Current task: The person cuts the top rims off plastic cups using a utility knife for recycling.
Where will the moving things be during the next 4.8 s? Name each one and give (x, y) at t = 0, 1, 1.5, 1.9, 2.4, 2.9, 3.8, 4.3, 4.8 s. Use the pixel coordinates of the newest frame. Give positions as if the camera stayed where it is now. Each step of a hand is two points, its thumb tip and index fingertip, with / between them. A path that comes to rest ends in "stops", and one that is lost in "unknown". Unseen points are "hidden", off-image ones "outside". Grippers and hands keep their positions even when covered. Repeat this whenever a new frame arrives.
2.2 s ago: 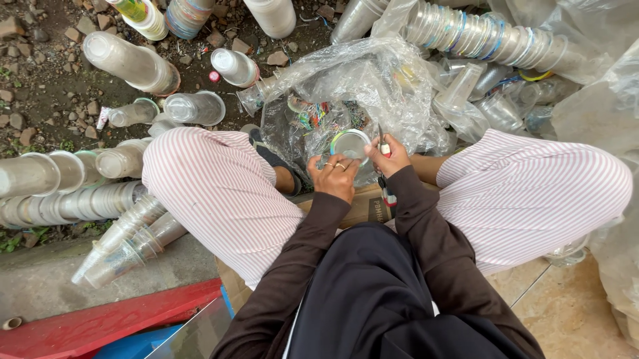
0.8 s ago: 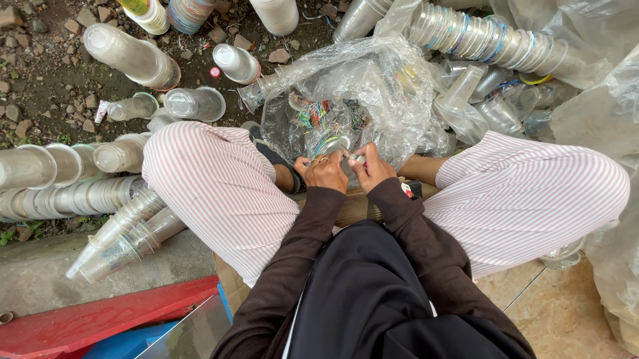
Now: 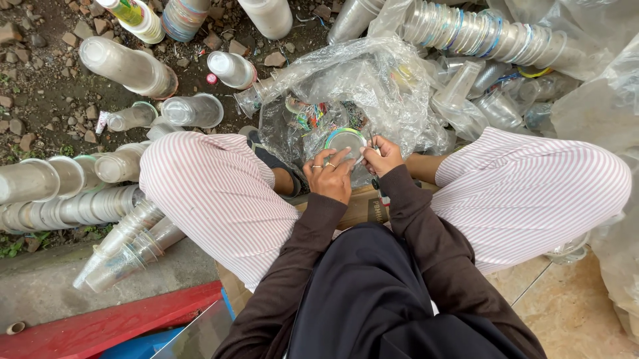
clear plastic cup with green and blue rim: (345, 147) (322, 150) (325, 153) (318, 155) stops
red and white utility knife: (377, 158) (360, 170) (361, 169) (366, 162) (359, 170) (359, 169) (366, 163) (381, 156) (358, 171)
left hand: (347, 164)/(354, 162) (334, 153)/(332, 159) (339, 170)/(335, 171) (332, 162)/(326, 168) (333, 156)/(319, 163) (336, 162)/(330, 167) (336, 159)/(334, 166) (339, 159)/(337, 167) (335, 159)/(332, 170)
right hand: (364, 149)/(368, 151) (345, 174)/(352, 161) (354, 162)/(359, 155) (354, 166)/(358, 152) (345, 176)/(341, 161) (344, 177)/(343, 160) (353, 168)/(349, 154) (366, 152)/(360, 137) (343, 177)/(347, 162)

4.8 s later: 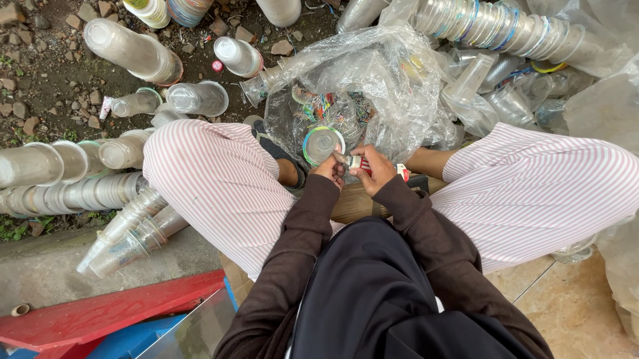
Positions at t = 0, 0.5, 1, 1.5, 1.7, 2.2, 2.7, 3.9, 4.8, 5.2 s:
clear plastic cup with green and blue rim: (323, 146) (328, 148) (327, 148) (335, 155) (339, 149) (333, 142) (328, 140) (345, 141) (340, 139) (351, 136)
red and white utility knife: (363, 164) (372, 156) (366, 162) (403, 136) (385, 148) (371, 156) (370, 163) (379, 155) (388, 150) (381, 151)
left hand: (341, 151)/(337, 162) (346, 157)/(340, 166) (343, 158)/(334, 163) (349, 163)/(340, 170) (346, 163)/(337, 168) (340, 149)/(345, 155) (333, 151)/(334, 161) (351, 162)/(356, 149) (342, 157)/(344, 160) (347, 158)/(355, 158)
right hand: (349, 169)/(353, 154) (363, 156)/(369, 145) (352, 170)/(356, 154) (385, 135)/(391, 125) (366, 145)/(372, 136) (354, 149)/(362, 147) (352, 164)/(361, 154) (361, 157)/(367, 158) (379, 146)/(387, 139) (362, 149)/(369, 148)

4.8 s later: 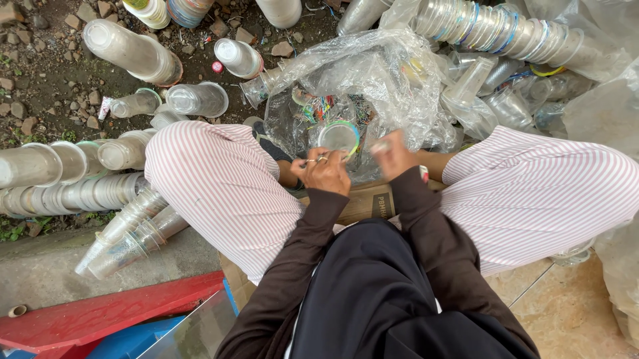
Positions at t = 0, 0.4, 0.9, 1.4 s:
clear plastic cup with green and blue rim: (338, 141) (350, 138) (299, 131) (292, 136)
left hand: (341, 159)/(343, 162) (346, 159)/(354, 159) (342, 155)/(335, 137) (296, 145)/(283, 137)
right hand: (378, 147)/(386, 140) (361, 150)/(368, 149) (373, 139)/(379, 142) (371, 140)/(376, 136)

